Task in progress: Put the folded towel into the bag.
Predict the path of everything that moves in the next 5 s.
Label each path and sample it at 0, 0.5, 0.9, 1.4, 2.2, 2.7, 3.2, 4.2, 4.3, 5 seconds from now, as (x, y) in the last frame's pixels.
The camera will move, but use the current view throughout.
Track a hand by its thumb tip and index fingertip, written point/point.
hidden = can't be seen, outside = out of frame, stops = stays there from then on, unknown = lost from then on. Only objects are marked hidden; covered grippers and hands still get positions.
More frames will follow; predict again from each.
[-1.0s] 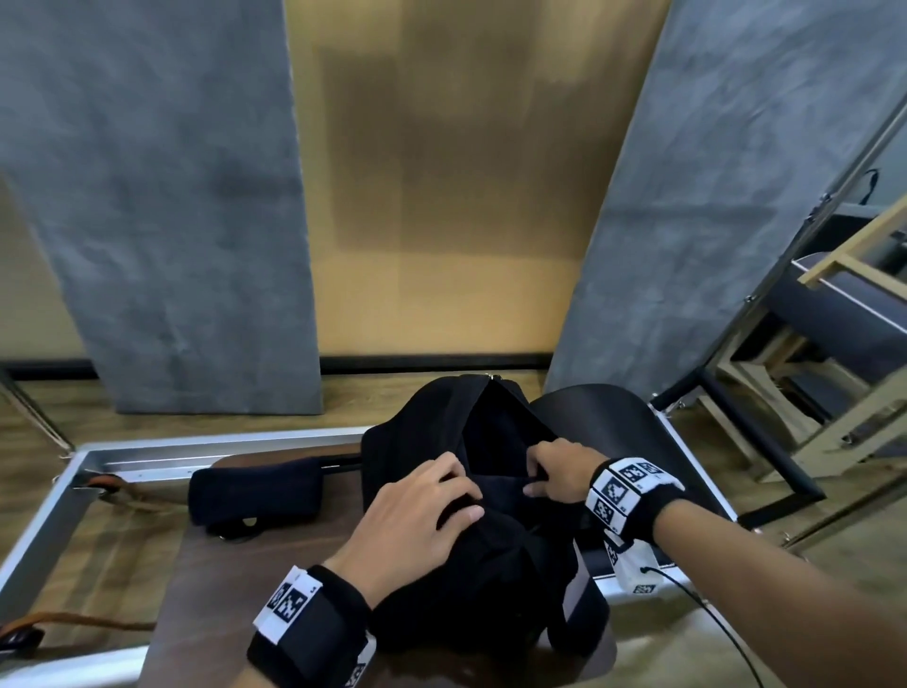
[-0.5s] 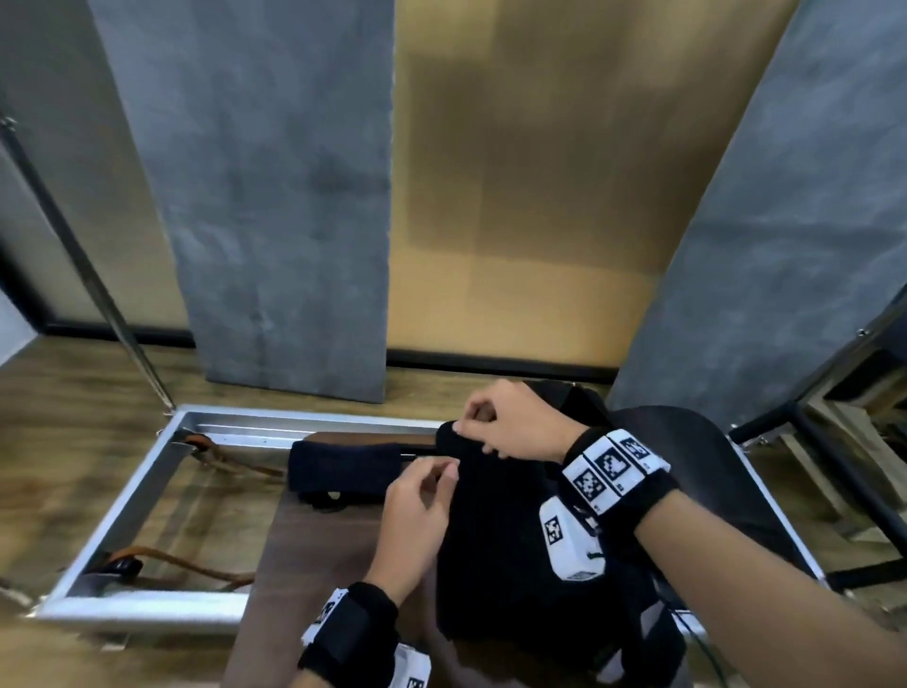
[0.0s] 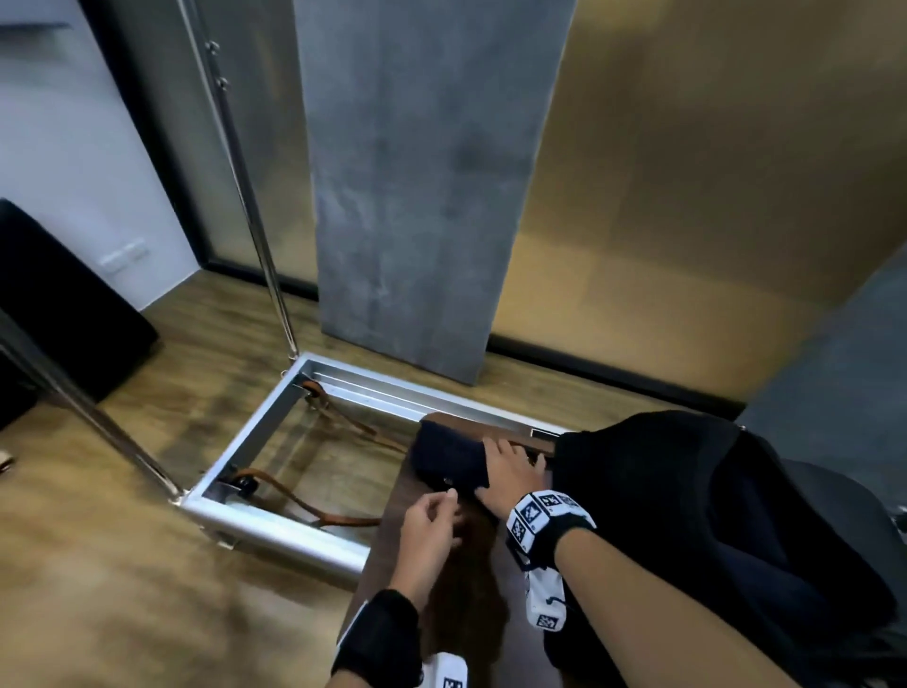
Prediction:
folded dark navy towel: (461, 458) (446, 471) (590, 474) (860, 522) (742, 479) hidden hidden hidden hidden hidden
black zippered bag: (701, 546) (701, 546) (701, 546) (701, 546) (701, 546) (715, 563) (734, 586) (725, 572) (716, 561) (688, 534)
left hand: (451, 494)/(456, 498) (474, 478)/(465, 478) (616, 472)/(607, 454) (831, 465)/(804, 492) (686, 508)/(702, 464) (724, 512)/(720, 451) (690, 498)/(710, 506) (741, 410)/(735, 428) (730, 395)/(719, 405) (710, 404)/(694, 415)
right hand: (477, 490)/(487, 444) (457, 512)/(476, 509) (588, 497)/(588, 458) (848, 509)/(834, 453) (745, 465)/(738, 474) (702, 476)/(734, 439) (833, 568)/(845, 556) (776, 428)/(775, 441) (773, 416)/(770, 426) (720, 415)/(727, 412)

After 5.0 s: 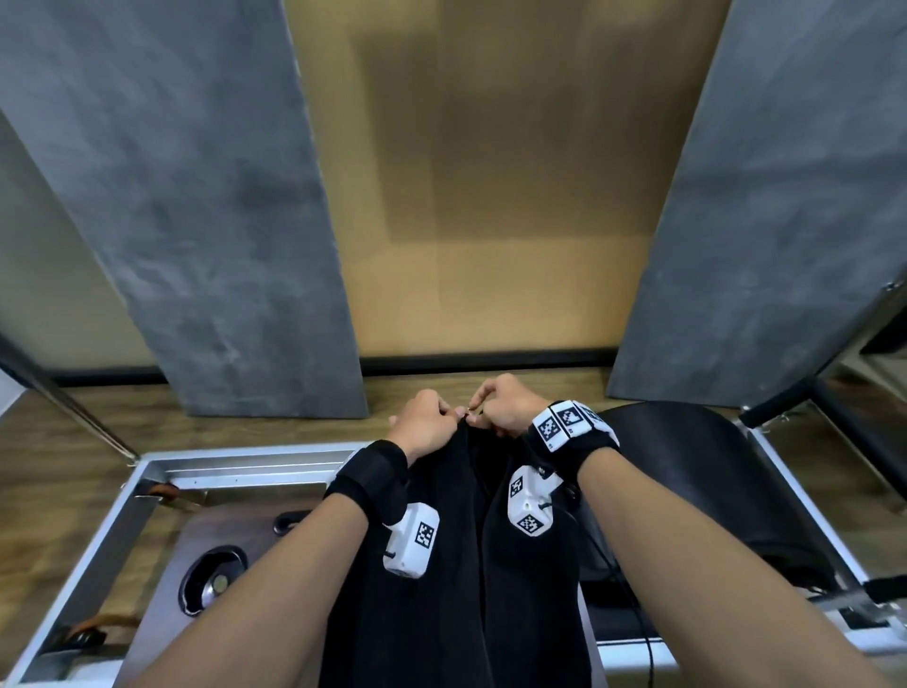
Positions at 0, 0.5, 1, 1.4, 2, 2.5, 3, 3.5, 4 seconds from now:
black zippered bag: (461, 560) (464, 552) (462, 566) (457, 617) (438, 663) (425, 683) outside (438, 664) (466, 680)
left hand: (461, 408)/(451, 425) (463, 397)/(459, 400) (457, 404)/(451, 391) (474, 427)/(447, 405) (478, 486)/(453, 521) (500, 612)/(458, 528) (442, 601)/(421, 554) (351, 663)/outside outside
right hand: (471, 417)/(475, 413) (466, 397)/(476, 387) (470, 425)/(475, 422) (479, 485)/(485, 479) (486, 595)/(492, 596) outside outside (474, 686)/(474, 684) (488, 666)/outside

